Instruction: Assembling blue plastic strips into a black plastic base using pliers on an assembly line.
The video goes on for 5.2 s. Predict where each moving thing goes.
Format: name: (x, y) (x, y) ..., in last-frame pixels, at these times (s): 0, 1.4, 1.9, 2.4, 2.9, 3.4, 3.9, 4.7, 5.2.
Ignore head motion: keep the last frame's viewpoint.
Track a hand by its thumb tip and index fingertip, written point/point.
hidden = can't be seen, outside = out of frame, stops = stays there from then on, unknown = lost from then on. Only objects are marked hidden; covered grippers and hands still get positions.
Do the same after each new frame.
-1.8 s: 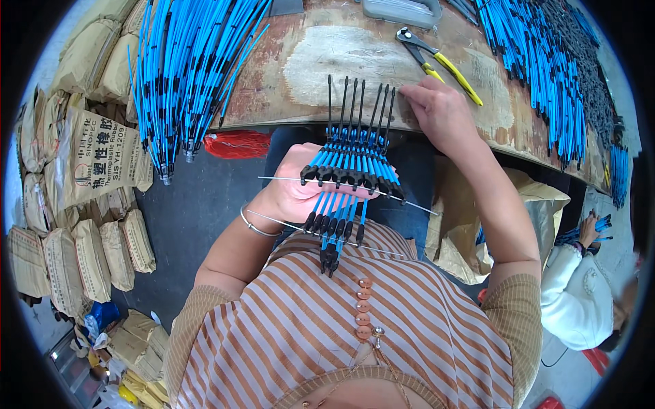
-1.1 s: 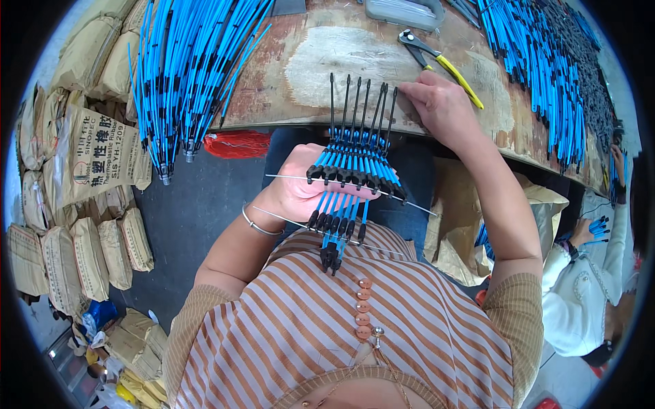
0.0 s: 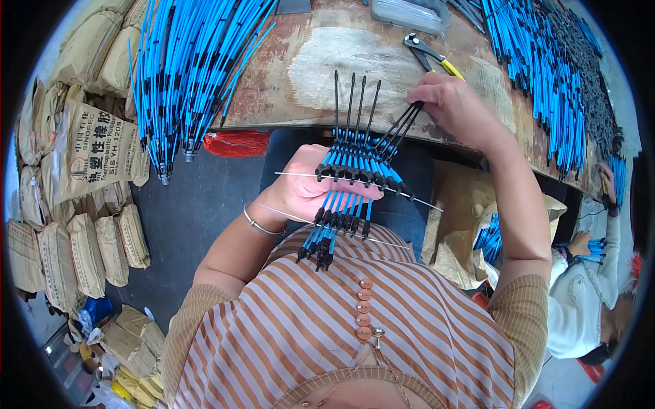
bundle of blue and black umbrella ribs: (354, 166) (339, 162) (344, 166) (349, 169) (350, 171) (348, 167) (344, 163) stops
left hand: (366, 206)/(375, 192) (310, 121)/(372, 161) (335, 152)/(370, 164) (352, 199)/(366, 183) (357, 201)/(366, 184) (351, 195)/(367, 178) (333, 163)/(367, 154) (320, 154)/(361, 155) (336, 158)/(364, 151)
right hand: (428, 104)/(415, 97) (408, 89)/(392, 84) (407, 87)/(382, 83) (414, 88)/(384, 69) (408, 91)/(383, 84) (399, 83)/(378, 82) (397, 81)/(376, 79) (398, 81)/(376, 78) (393, 79)/(374, 76)

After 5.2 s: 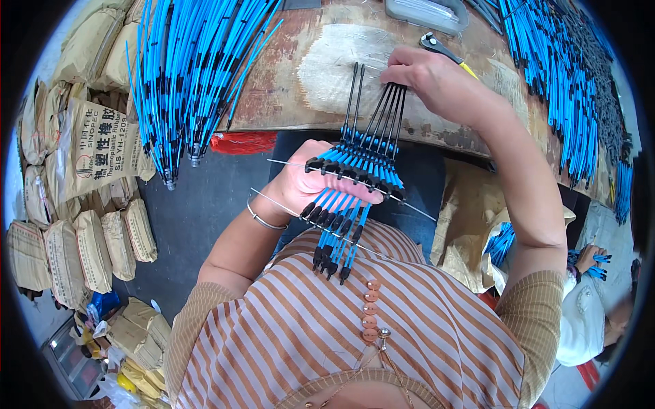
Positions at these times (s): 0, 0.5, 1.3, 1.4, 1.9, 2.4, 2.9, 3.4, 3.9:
thin metal wire: (375, 70) (376, 70) (378, 70) (379, 70) (381, 73) (382, 70) (378, 74) (369, 70) (360, 65)
left hand: (349, 167)/(377, 159) (345, 170)/(378, 157) (338, 163)/(381, 164) (334, 162)/(381, 160) (340, 150)/(382, 166) (366, 187)/(385, 173) (362, 186)/(380, 172) (349, 177)/(372, 162) (365, 198)/(378, 182)
right hand: (409, 81)/(389, 77) (419, 81)/(396, 76) (415, 84)/(393, 78) (415, 84)/(395, 79) (419, 84)/(398, 76) (422, 85)/(401, 79) (410, 78)/(392, 73) (403, 75)/(372, 63) (401, 89)/(363, 75)

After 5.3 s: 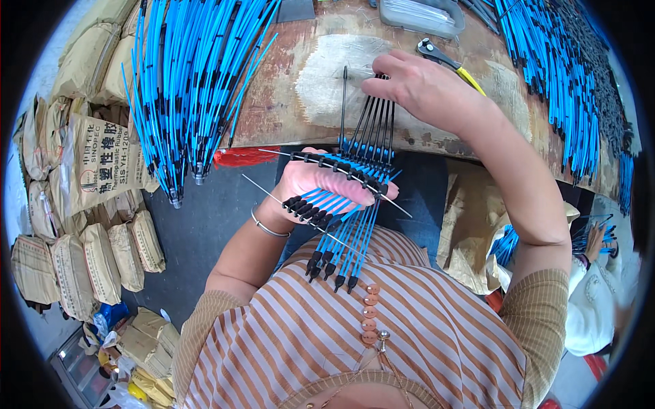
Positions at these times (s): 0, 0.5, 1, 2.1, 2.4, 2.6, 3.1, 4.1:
bundle of blue and black umbrella ribs: (353, 172) (351, 172) (351, 173) (354, 170) (371, 238) (375, 269) (378, 205) (385, 209)
thin metal wire: (366, 79) (365, 70) (368, 73) (359, 68) (365, 106) (350, 181) hidden hidden
left hand: (334, 195)/(356, 173) (350, 193)/(361, 188) (348, 191)/(361, 184) (341, 195)/(367, 186) (365, 280)/(381, 267) (370, 312)/(385, 300) (385, 223)/(391, 215) (388, 198)/(392, 166)
right hand: (398, 90)/(376, 86) (399, 91)/(381, 85) (403, 89)/(385, 84) (392, 95)/(356, 87) (405, 144)/(372, 134) (386, 197)/(362, 197) (385, 218)/(359, 189) (367, 198)/(393, 176)

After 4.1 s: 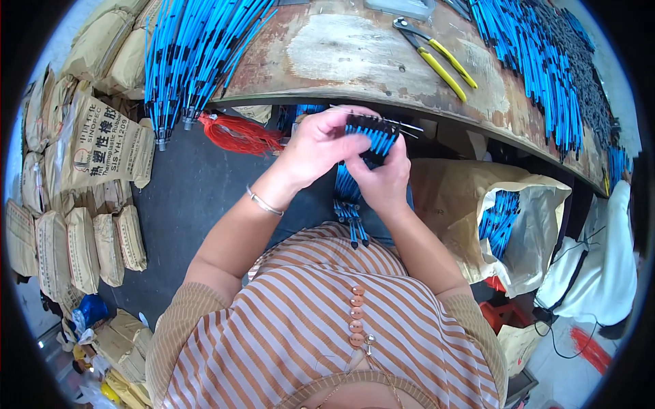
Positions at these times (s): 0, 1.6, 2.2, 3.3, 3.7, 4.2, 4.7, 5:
bundle of blue and black umbrella ribs: (363, 158) (357, 153) (353, 156) (346, 150) (347, 149) (348, 147) stops
gray notched plastic hub: hidden hidden (336, 11) (315, 89) (324, 89) (328, 85) (324, 93) (318, 95)
left hand: (365, 138)/(368, 111) outside (334, 21)/(335, 11) (303, 85)/(317, 64) (309, 86)/(324, 69) (331, 117)/(324, 69) (327, 119)/(324, 76) (315, 118)/(311, 78)
right hand: (346, 152)/(372, 131) (344, 141)/(355, 130) (341, 145)/(353, 133) (335, 141)/(350, 125) (333, 140)/(350, 123) (330, 137)/(356, 117) (333, 140)/(350, 125) (332, 134)/(344, 120)

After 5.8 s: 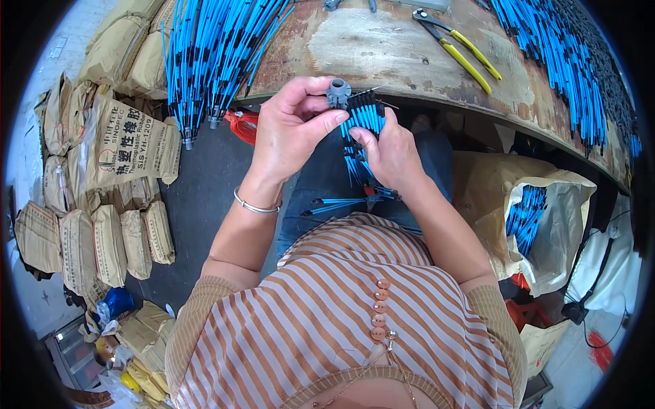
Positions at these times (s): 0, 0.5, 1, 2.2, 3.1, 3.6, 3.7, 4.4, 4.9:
bundle of blue and black umbrella ribs: (364, 143) (355, 146) (357, 158) (369, 159) (355, 154) (343, 155) (341, 156) (339, 164) (352, 176)
gray notched plastic hub: (339, 93) (328, 107) (331, 131) (353, 119) (334, 113) (316, 112) (313, 111) (313, 117) (326, 136)
left hand: (342, 115)/(333, 83) (325, 123)/(325, 92) (325, 147)/(335, 107) (348, 135)/(365, 104) (340, 129)/(324, 95) (339, 119)/(325, 99) (334, 120)/(323, 100) (339, 129)/(330, 104) (356, 154)/(350, 124)
right hand: (353, 130)/(371, 114) (346, 137)/(358, 127) (350, 150)/(354, 150) (366, 142)/(346, 140) (357, 142)/(366, 140) (334, 145)/(350, 141) (336, 145)/(351, 140) (334, 151)/(352, 146) (352, 168)/(357, 146)

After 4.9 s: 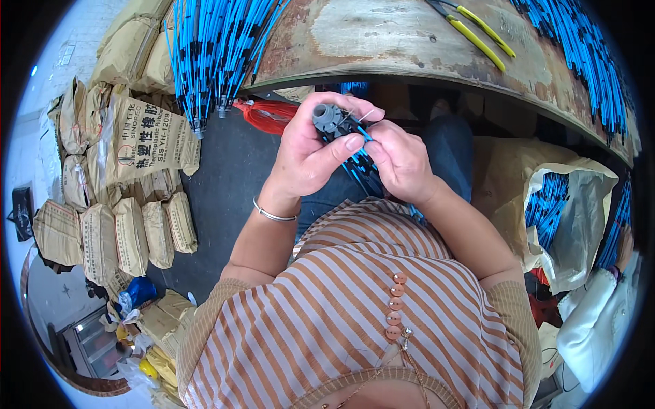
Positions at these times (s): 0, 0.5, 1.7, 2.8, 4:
bundle of blue and black umbrella ribs: (358, 158) (348, 157) (367, 162) (371, 160) (378, 178)
gray notched plastic hub: (327, 118) (309, 115) (328, 119) (365, 98) (385, 129)
yellow-handled pliers: (471, 28) (471, 28) (471, 28) (490, 96) (445, 168)
left hand: (359, 135)/(352, 104) (352, 121)/(343, 106) (366, 120)/(356, 115) (406, 127)/(392, 93) (415, 175)/(420, 133)
right hand: (360, 150)/(364, 128) (345, 142)/(343, 124) (371, 143)/(376, 136) (468, 118)/(484, 64) (463, 233)/(445, 178)

